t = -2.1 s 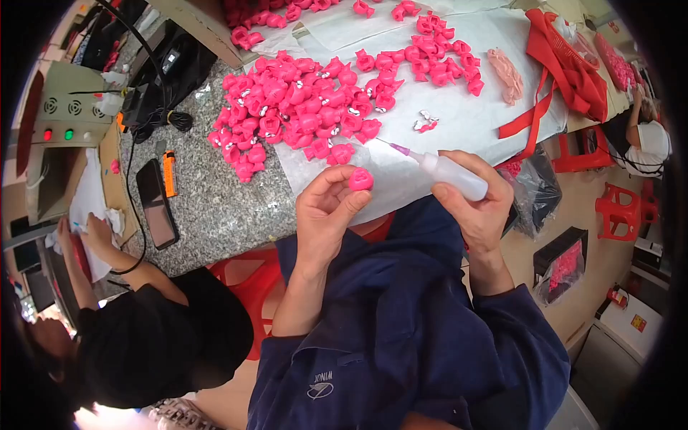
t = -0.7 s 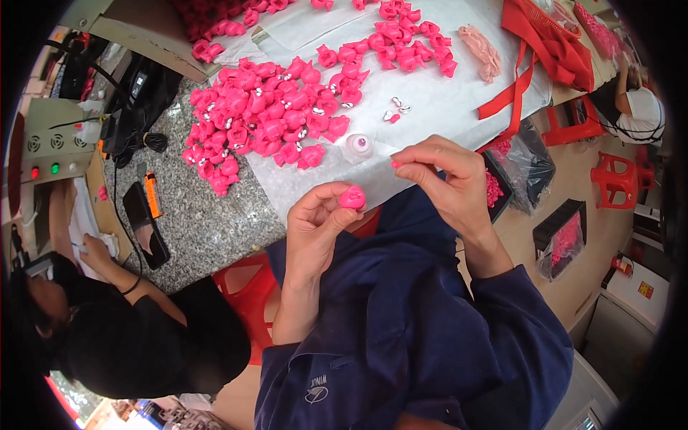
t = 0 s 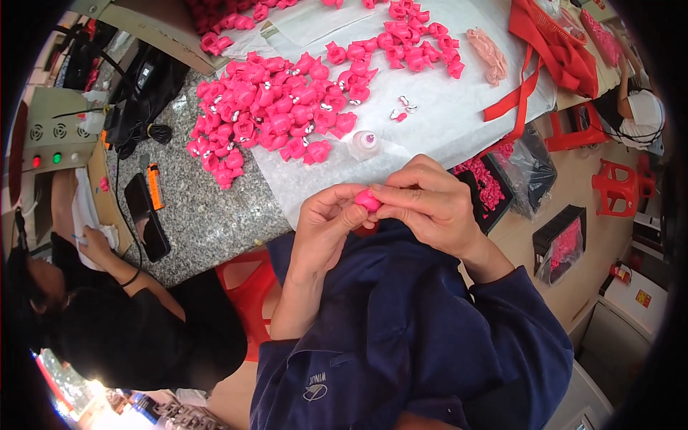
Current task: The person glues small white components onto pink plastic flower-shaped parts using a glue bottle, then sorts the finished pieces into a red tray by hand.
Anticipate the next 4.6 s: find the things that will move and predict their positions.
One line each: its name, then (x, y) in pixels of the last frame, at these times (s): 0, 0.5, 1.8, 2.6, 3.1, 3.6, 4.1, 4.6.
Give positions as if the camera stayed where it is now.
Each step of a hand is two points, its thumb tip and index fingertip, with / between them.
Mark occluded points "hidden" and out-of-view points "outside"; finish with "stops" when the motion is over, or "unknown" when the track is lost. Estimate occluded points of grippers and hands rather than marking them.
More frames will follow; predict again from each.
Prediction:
small white and pink component: (391, 180) (384, 193) (379, 196) hidden hidden hidden hidden hidden
left hand: (361, 207)/(368, 188) (372, 201)/(369, 184) (370, 203)/(365, 189) (370, 198)/(365, 185) stops
right hand: (384, 210)/(378, 192) (388, 193)/(384, 183) (385, 194)/(382, 191) (385, 192)/(384, 191) (386, 189)/(384, 191) stops

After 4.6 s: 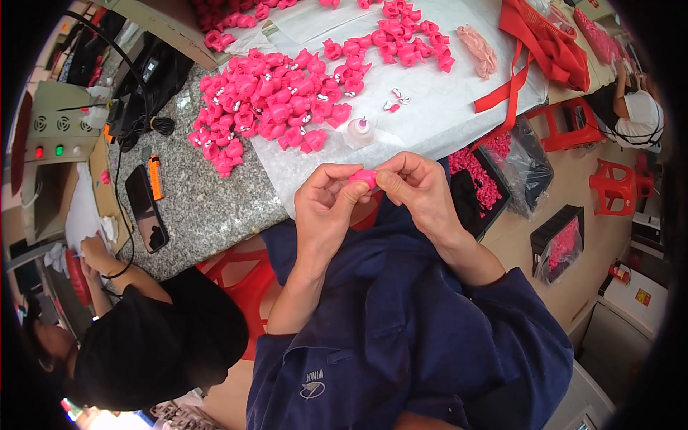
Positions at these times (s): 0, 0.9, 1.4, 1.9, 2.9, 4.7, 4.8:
small white and pink component: hidden (371, 177) hidden hidden (369, 189) (353, 165) (352, 166)

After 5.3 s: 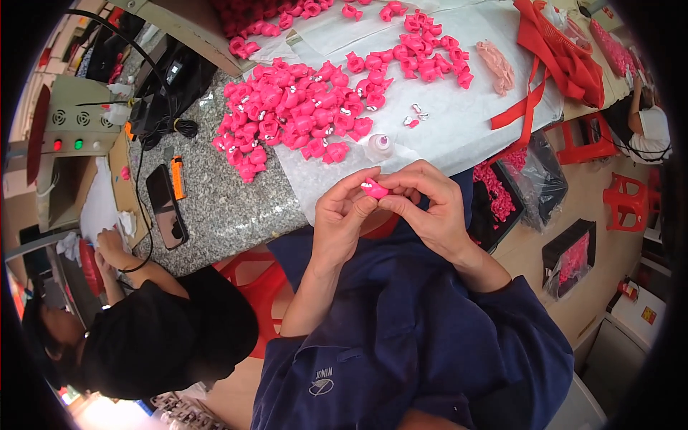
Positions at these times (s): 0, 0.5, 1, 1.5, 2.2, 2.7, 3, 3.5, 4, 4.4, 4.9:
translucent glue bottle with needle tip: (378, 146) (378, 146) (378, 146) (378, 146) (378, 146) (378, 146) (390, 146) (422, 191) (423, 192) (419, 188) (419, 186)
pink plastic flower-shaped part: (375, 189) (378, 189) (376, 187) (378, 187) (372, 181) (353, 175) (349, 175) stops
small white and pink component: (367, 185) (368, 192) hidden hidden (364, 179) (346, 171) (345, 169) hidden hidden hidden hidden
left hand: (375, 199)/(376, 169) (373, 199)/(372, 185) (355, 184)/(374, 183) (355, 180)/(369, 170) (370, 188)/(366, 171) (352, 178)/(348, 162) (350, 178)/(340, 157) (348, 185)/(344, 171) (344, 181)/(342, 166) stops
right hand: (389, 200)/(384, 184) (391, 190)/(386, 176) (392, 186)/(386, 173) (385, 197)/(385, 178) (379, 192)/(381, 178) (393, 163)/(408, 135) (388, 161)/(394, 131) (411, 201)/(414, 171) (404, 209)/(409, 173) (401, 202)/(408, 169) (400, 200)/(406, 169)

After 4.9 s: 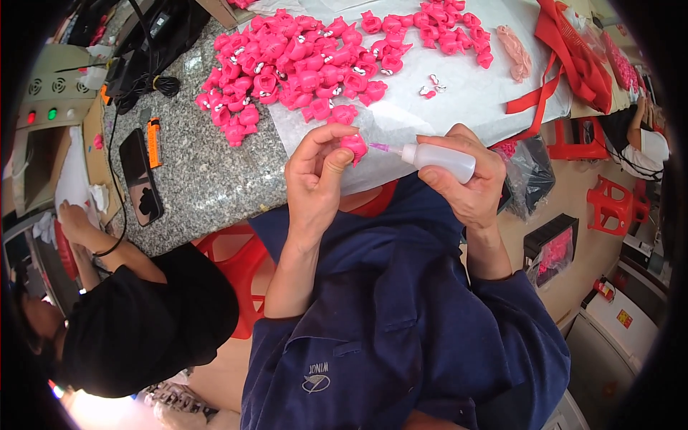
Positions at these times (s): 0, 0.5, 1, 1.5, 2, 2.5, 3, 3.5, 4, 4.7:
translucent glue bottle with needle tip: (441, 161) (448, 158) (402, 119) (393, 121) stops
pink plastic flower-shaped part: (353, 146) (353, 146) (349, 151) (372, 170) (399, 196) (400, 198) (408, 194) (430, 174) (427, 177) (424, 182)
crumpled pale pink cloth: (514, 53) (514, 53) (514, 53) (514, 53) (514, 53) (514, 53) (514, 53) (512, 45) (433, 174) (536, 57)
left hand: (351, 147)/(350, 129) (350, 146)/(350, 130) (344, 152)/(341, 138) (367, 170)/(366, 155) (395, 197)/(396, 170) (398, 197)/(398, 183) (405, 192)/(411, 178) (422, 171)/(423, 153) (430, 191)/(432, 175) (418, 180)/(421, 165)
right hand: (416, 175)/(425, 142) (422, 172)/(430, 140) (394, 134)/(404, 106) (421, 162)/(427, 148) (417, 189)/(412, 186) (418, 191)/(415, 187) (431, 185)/(428, 184) (514, 51)/(523, 50) (444, 202)/(451, 191) (503, 122)/(512, 108)

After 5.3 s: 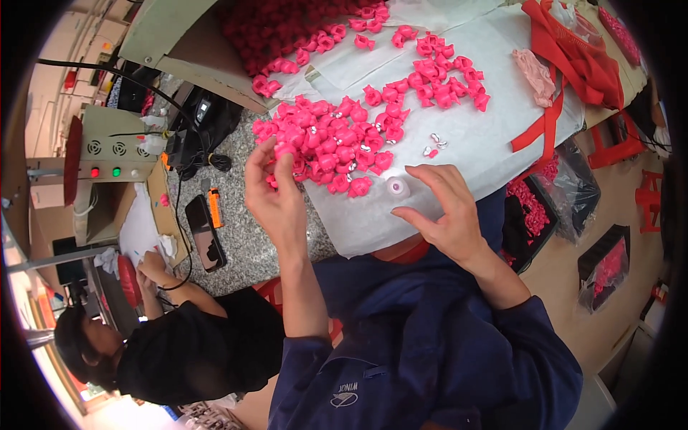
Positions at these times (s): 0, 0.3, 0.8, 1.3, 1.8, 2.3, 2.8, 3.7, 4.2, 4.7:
translucent glue bottle with needle tip: (397, 187) (404, 188) (501, 176) (505, 174) (478, 155) (431, 187) (458, 205) (437, 233) (435, 231) (439, 227)
pink plastic flower-shaped part: (393, 110) (393, 110) (394, 107) (395, 106) (436, 184) (407, 204) (386, 207) (377, 209) (376, 208) hidden
left hand: (288, 155)/(273, 139) (269, 130)/(260, 117) (400, 121)/(397, 102) (392, 102)/(396, 96) (434, 199)/(434, 174) (411, 216)/(404, 183) (392, 223)/(378, 185) (389, 221)/(377, 200) (389, 218)/(377, 200) unknown
right hand: (406, 208)/(416, 170) (410, 200)/(407, 173) (488, 182)/(499, 160) (488, 181)/(499, 158) (461, 166)/(469, 138) (411, 193)/(423, 164) (442, 216)/(457, 183) (420, 245)/(433, 214) (420, 243)/(431, 214) (423, 238)/(436, 209)

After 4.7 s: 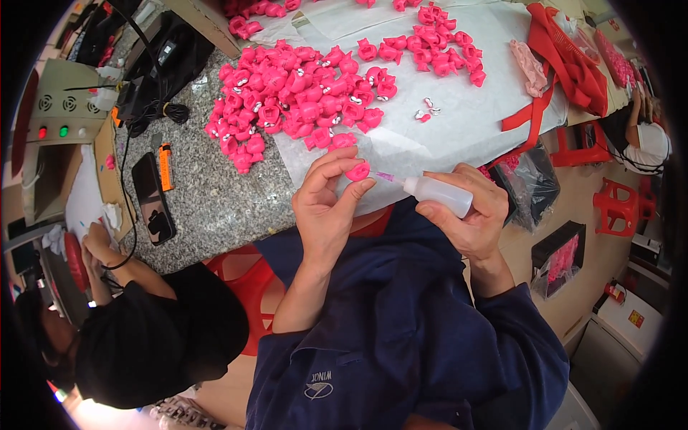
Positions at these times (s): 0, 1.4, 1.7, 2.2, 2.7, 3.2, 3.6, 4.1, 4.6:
translucent glue bottle with needle tip: (441, 195) (392, 130) stops
pink plastic flower-shaped part: hidden (348, 196) (365, 198) (387, 186) (396, 187) (398, 200) (401, 200) (407, 213) (400, 211)
small white and pink component: (434, 111) (434, 111) (435, 110) (432, 122) (422, 177) (421, 190) (420, 201) (419, 213) (412, 208)
right hand: (417, 206)/(435, 176) (393, 143)/(403, 120) (448, 118)/(449, 107) (445, 136)/(439, 123) (426, 183)/(420, 171) (416, 202)/(411, 187) (420, 203)/(415, 191) (424, 218)/(420, 209) (419, 211)/(415, 208)

